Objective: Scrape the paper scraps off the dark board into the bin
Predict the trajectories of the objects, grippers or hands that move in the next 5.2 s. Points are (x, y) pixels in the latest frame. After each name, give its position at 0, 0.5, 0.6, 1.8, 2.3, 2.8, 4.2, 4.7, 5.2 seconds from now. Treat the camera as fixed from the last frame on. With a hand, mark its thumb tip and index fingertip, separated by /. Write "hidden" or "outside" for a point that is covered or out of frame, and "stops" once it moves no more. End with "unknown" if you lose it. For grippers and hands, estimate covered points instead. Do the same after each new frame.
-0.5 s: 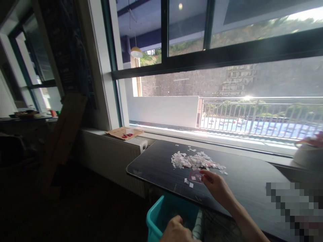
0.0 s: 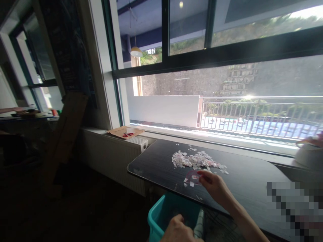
teal plastic bin: (174, 217) (173, 218) (173, 217) (156, 212) (174, 217) (176, 218) (144, 212) stops
clear pink protractor: (194, 177) (189, 185) (189, 185) (208, 177) (206, 181) (202, 193) (195, 176) (198, 182) (197, 192)
left hand: outside outside outside outside/(176, 239) outside outside outside/(164, 239) outside outside/(168, 239)
right hand: (200, 178)/(196, 174) (196, 182)/(192, 178) (197, 182)/(192, 178) (216, 175)/(211, 172) (213, 181)/(208, 177) (209, 189)/(204, 185) (201, 176)/(197, 173) (206, 183)/(201, 179) (204, 189)/(199, 186)

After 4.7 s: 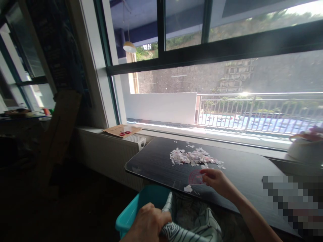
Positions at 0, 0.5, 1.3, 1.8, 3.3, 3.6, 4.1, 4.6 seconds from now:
teal plastic bin: (144, 210) (145, 209) (179, 210) (179, 211) (182, 213) (185, 215) (193, 217) (194, 218)
clear pink protractor: (196, 178) (195, 188) (208, 162) (209, 161) (215, 168) (214, 180) (218, 188) (218, 194)
left hand: (163, 241)/(163, 237) (167, 238)/(167, 233) outside/(199, 241) outside outside/(204, 239) outside/(210, 241) outside outside
right hand: (204, 178)/(199, 175) (202, 184)/(197, 181) (216, 163)/(210, 160) (216, 165)/(211, 163) (223, 171)/(218, 169) (223, 179)/(218, 178) (228, 189)/(223, 187) (226, 193)/(222, 192)

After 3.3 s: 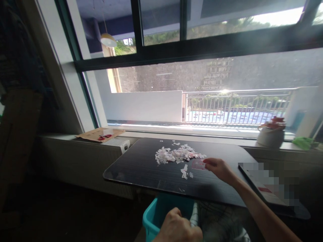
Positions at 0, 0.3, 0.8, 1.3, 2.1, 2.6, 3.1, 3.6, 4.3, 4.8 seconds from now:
teal plastic bin: (169, 215) (172, 216) (179, 217) (179, 218) (165, 216) (173, 218) (163, 217) (137, 219) (141, 219) (159, 218)
clear pink protractor: (199, 164) (198, 175) (201, 183) (201, 189) (194, 182) (186, 186) (195, 173) (196, 176) (195, 174) (191, 175)
left hand: outside/(190, 236) outside/(195, 237) outside/(206, 237) outside/(207, 236) outside/(187, 240) outside/(198, 239) outside/(184, 241) outside outside outside/(185, 237)
right hand: (205, 166)/(202, 164) (205, 173)/(201, 173) (209, 183)/(206, 181) (208, 187)/(205, 186) (201, 180)/(197, 179) (194, 184)/(191, 182) (200, 174)/(197, 172) (204, 176)/(200, 174) (203, 176)/(199, 174) (195, 177)/(192, 175)

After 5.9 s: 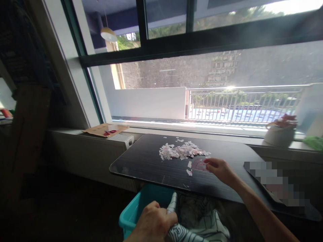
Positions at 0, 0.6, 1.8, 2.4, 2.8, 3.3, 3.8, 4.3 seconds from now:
clear pink protractor: (199, 165) (201, 166) (204, 177) (209, 183) (206, 167) (204, 169) (205, 179) (197, 163)
right hand: (206, 166)/(202, 164) (207, 167)/(203, 165) (212, 177)/(207, 175) (216, 184)/(212, 181) (213, 170)/(209, 167) (210, 170)/(207, 168) (212, 180)/(208, 178) (201, 167)/(199, 164)

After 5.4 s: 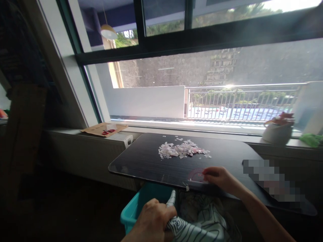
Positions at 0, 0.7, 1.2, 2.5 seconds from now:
teal plastic bin: (146, 208) (147, 209) (158, 206) (174, 210)
clear pink protractor: (198, 176) (203, 182) (216, 151) (207, 171)
left hand: (170, 236)/(171, 229) (171, 238)/(171, 231) (182, 232)/(179, 227) (199, 238)/(196, 236)
right hand: (204, 178)/(202, 177) (211, 180)/(208, 180) (220, 151)/(219, 150) (215, 173)/(210, 171)

